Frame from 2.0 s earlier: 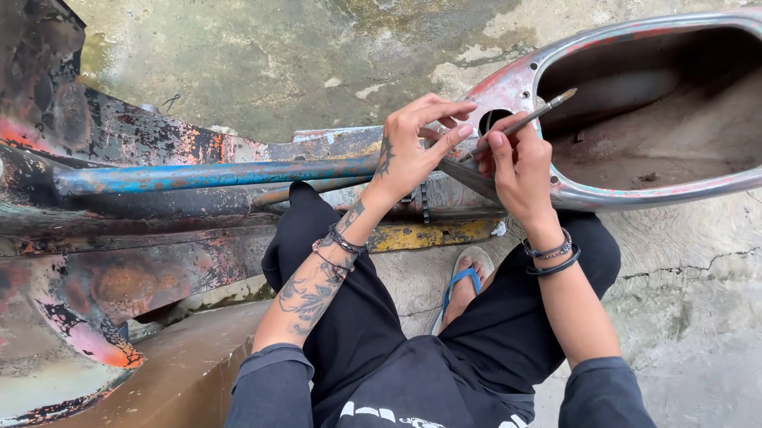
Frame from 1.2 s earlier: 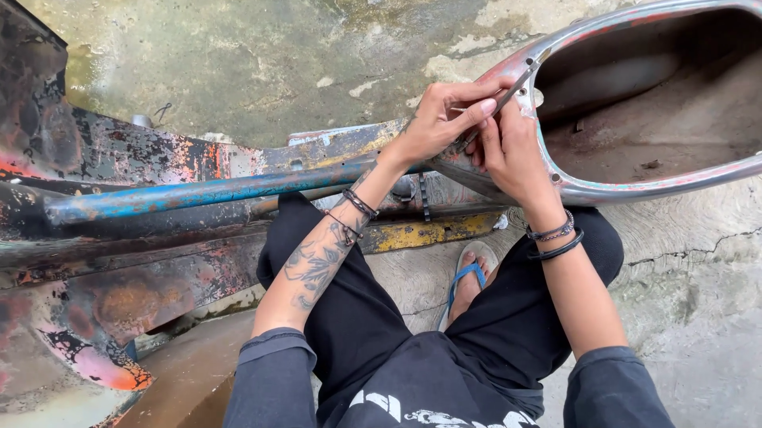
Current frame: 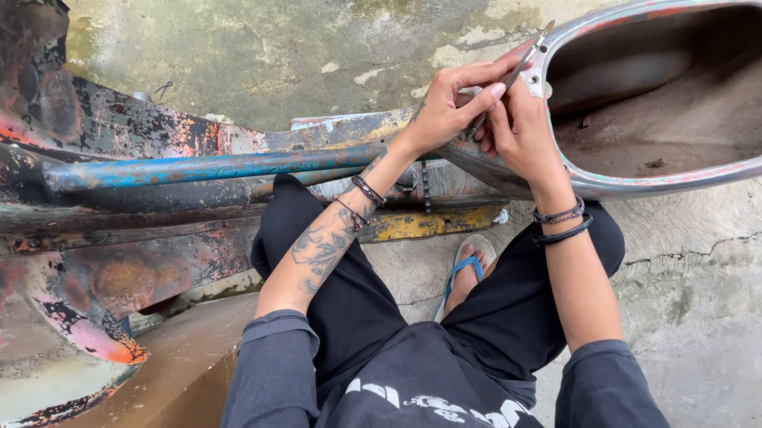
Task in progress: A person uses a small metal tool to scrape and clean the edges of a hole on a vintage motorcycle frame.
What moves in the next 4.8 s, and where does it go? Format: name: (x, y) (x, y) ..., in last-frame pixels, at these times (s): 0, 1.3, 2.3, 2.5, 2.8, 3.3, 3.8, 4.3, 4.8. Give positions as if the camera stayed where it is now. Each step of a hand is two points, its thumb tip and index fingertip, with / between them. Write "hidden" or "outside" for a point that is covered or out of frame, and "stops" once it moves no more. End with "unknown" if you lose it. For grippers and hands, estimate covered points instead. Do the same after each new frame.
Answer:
thin metal scraping tool: (508, 81) (511, 87) (508, 77) (513, 83) (504, 89) (566, 115) (531, 195) (486, 195) (485, 186)
left hand: (500, 92)/(522, 62) (507, 100)/(525, 86) (505, 90)/(522, 77) (507, 99)/(525, 87) (502, 100)/(518, 87) (484, 97)/(500, 87) (468, 149)/(484, 152) (481, 160)/(489, 156) (481, 162)/(493, 163)
right hand: (490, 98)/(482, 92) (491, 110)/(483, 108) (491, 104)/(487, 96) (493, 109)/(486, 98) (490, 113)/(486, 107) (523, 121)/(530, 130) (504, 157)/(521, 164) (470, 230)/(486, 183) (482, 198)/(478, 171)

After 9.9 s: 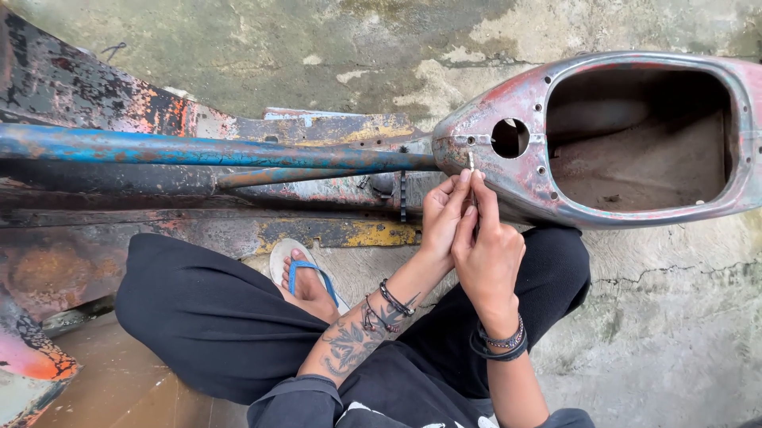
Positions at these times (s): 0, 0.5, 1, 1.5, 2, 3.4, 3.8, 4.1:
thin metal scraping tool: (473, 200) (475, 208) (479, 211) (468, 205) (480, 206) (497, 193) (489, 197) (489, 193)
left hand: (469, 170)/(480, 184) (471, 178)/(483, 186) (469, 178)/(484, 180) (462, 176)/(477, 179) (472, 175)/(490, 177) (485, 195)/(492, 187) (464, 178)/(468, 174) (463, 173)/(467, 172)
right hand: (472, 212)/(470, 175) (472, 222)/(470, 188) (474, 215)/(470, 184) (467, 214)/(463, 184) (479, 216)/(473, 187) (492, 196)/(483, 179) (471, 185)/(478, 184) (473, 178)/(475, 183)

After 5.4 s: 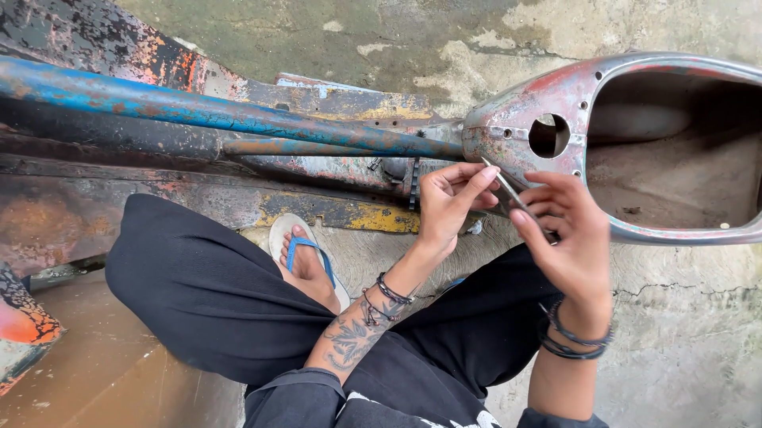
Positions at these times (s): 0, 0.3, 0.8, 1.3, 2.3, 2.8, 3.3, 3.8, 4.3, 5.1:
thin metal scraping tool: (517, 200) (555, 203) (557, 120) (548, 87) (566, 103) (554, 101) (566, 110) (556, 94) (562, 103) (560, 95)
left hand: (494, 171)/(493, 172) (491, 169)/(500, 165) (526, 126)/(533, 89) (561, 102)/(577, 68) (560, 112)/(583, 85) (554, 114)/(574, 85) (563, 119)/(584, 99) (555, 108)/(576, 76) (557, 115)/(578, 88) (560, 104)/(581, 75)
right hand: (514, 212)/(532, 172) (549, 242)/(550, 197) (551, 106)/(555, 107) (525, 117)/(547, 75) (537, 116)/(557, 91) (530, 118)/(546, 94) (534, 119)/(555, 97) (535, 113)/(544, 81) (533, 120)/(550, 87) (537, 109)/(551, 78)

